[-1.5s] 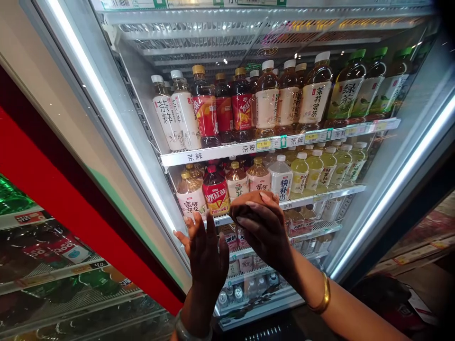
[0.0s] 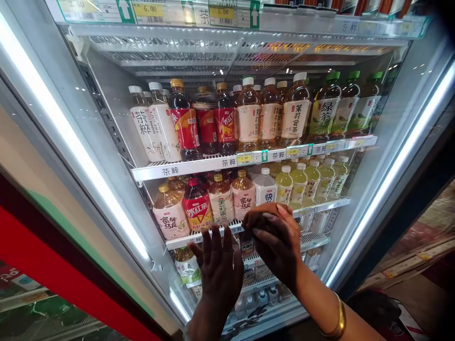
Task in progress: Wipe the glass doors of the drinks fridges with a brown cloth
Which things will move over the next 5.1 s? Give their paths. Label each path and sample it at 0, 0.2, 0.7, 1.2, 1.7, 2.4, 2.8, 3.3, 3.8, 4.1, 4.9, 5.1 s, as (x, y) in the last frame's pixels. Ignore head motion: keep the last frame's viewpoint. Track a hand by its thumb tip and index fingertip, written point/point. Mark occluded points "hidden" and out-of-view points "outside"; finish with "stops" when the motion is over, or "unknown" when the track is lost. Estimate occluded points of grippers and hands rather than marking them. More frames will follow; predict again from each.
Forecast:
brown cloth: (262, 223) (258, 222) (268, 219) (283, 213) (299, 203) (309, 212) (308, 212) (315, 214) (335, 206) (357, 187) (379, 200) (393, 184)
left hand: (234, 249)/(227, 230) (241, 243)/(238, 225) (255, 235)/(256, 216) (265, 231)/(269, 212) (273, 228)/(277, 207) (284, 228)/(288, 207) (288, 225)/(293, 204) (303, 223)/(306, 201) (320, 217)/(327, 195) (336, 210)/(347, 188) (357, 209)/(373, 186) (366, 208)/(377, 186)
right hand: (258, 239)/(254, 237) (260, 238)/(253, 238) (272, 233)/(267, 236) (285, 228)/(280, 229) (298, 219)/(295, 216) (309, 224)/(306, 223) (309, 226)/(305, 224) (316, 226)/(312, 225) (337, 218)/(334, 216) (354, 202)/(358, 199) (370, 209)/(380, 207) (378, 196)/(393, 192)

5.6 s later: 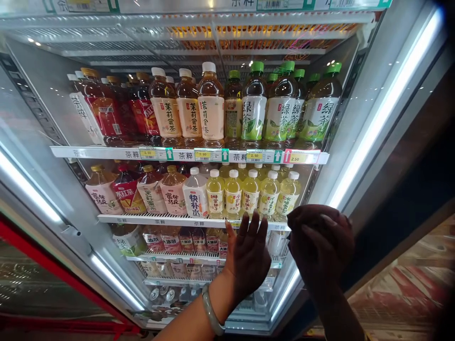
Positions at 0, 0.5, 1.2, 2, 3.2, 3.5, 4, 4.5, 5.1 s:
brown cloth: (311, 224) (297, 228) (253, 243) (196, 226) (97, 240) (71, 231) (69, 240) (80, 244) (106, 242)
left hand: (258, 244)/(264, 222) (253, 247)/(257, 226) (223, 244)/(225, 223) (171, 243)/(161, 223) (79, 245)/(53, 227) (67, 245)/(38, 229) (65, 251)/(36, 236) (78, 255)/(54, 240) (94, 256)/(68, 241)
right hand: (290, 233)/(300, 234) (279, 236)/(286, 239) (246, 251)/(241, 254) (184, 236)/(180, 238) (92, 253)/(74, 250) (63, 249)/(41, 247) (60, 255)/(39, 255) (72, 260)/(52, 259) (99, 255)/(83, 252)

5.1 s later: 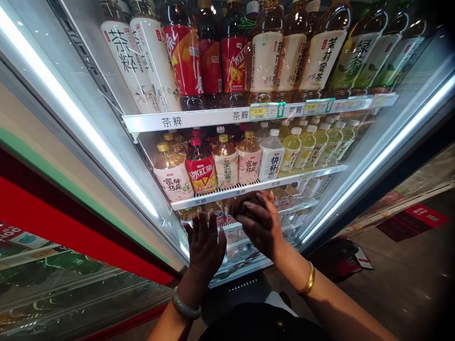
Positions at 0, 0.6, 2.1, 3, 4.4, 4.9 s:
brown cloth: (246, 207) (268, 191) (339, 166) (376, 156) (406, 142) (407, 131)
left hand: (220, 229)/(213, 216) (249, 217)/(247, 201) (311, 194)/(327, 176) (357, 175)/(379, 156) (377, 154)/(395, 134) (369, 145)/(384, 129)
right hand: (241, 220)/(235, 220) (265, 208)/(261, 205) (337, 179)/(338, 177) (370, 169)/(375, 163) (387, 151)/(400, 140) unknown

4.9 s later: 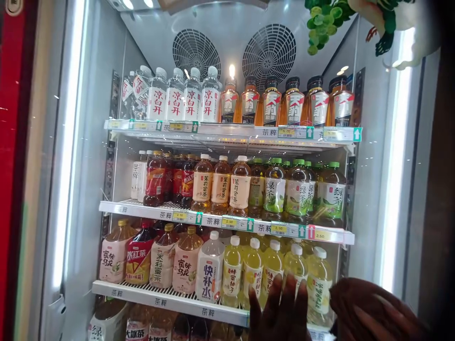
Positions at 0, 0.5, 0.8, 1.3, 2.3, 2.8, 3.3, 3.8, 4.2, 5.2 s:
brown cloth: (361, 310) (339, 284) (339, 305) (331, 293) (286, 277) (254, 271) (220, 259) (187, 246) (145, 241) (100, 237)
left hand: (295, 309)/(302, 288) (290, 297)/(289, 267) (283, 291)/(287, 263) (284, 282)/(280, 250) (243, 268)/(245, 238) (217, 257)/(216, 231) (182, 253)/(181, 224) (145, 248)/(143, 220) (116, 242)/(111, 213) (82, 237)/(65, 208)

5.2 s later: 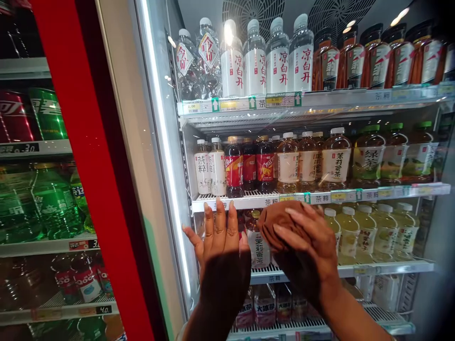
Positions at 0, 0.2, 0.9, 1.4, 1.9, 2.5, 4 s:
brown cloth: (281, 226) (260, 203) (242, 224) (231, 217) (242, 188) (258, 137) (329, 97)
left hand: (236, 234)/(232, 206) (230, 229)/(224, 202) (206, 228)/(196, 201) (199, 227)/(188, 198) (205, 206)/(196, 174) (234, 173)/(231, 132) (302, 134)/(302, 88)
right hand: (274, 236)/(274, 228) (258, 223)/(259, 211) (241, 236)/(232, 229) (231, 231)/(220, 221) (242, 207)/(231, 193) (255, 164)/(250, 142) (328, 111)/(314, 102)

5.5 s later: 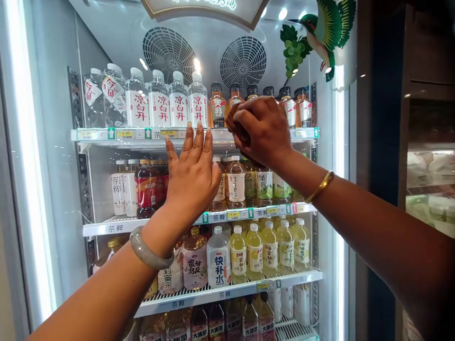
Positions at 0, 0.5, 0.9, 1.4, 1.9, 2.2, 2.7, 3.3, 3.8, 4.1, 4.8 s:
brown cloth: (242, 123) (269, 125) (284, 136) (307, 149) (327, 146) (317, 143) (313, 141) (310, 155) (294, 148) (287, 112) (235, 117)
left hand: (214, 165)/(213, 130) (242, 162)/(241, 130) (258, 160)/(258, 127) (276, 156)/(274, 124) (297, 156)/(297, 124) (306, 153)/(306, 123) (307, 158)/(303, 128) (293, 159)/(293, 128) (276, 155)/(276, 124) (264, 141)/(261, 109) (210, 123)/(206, 89)
right hand: (235, 131)/(233, 123) (265, 133)/(261, 127) (274, 143)/(273, 133) (298, 154)/(295, 145) (315, 150)/(316, 141) (311, 147)/(313, 135) (308, 144)/(312, 131) (304, 161)/(303, 151) (289, 154)/(287, 144) (278, 119)/(282, 107) (230, 125)/(225, 111)

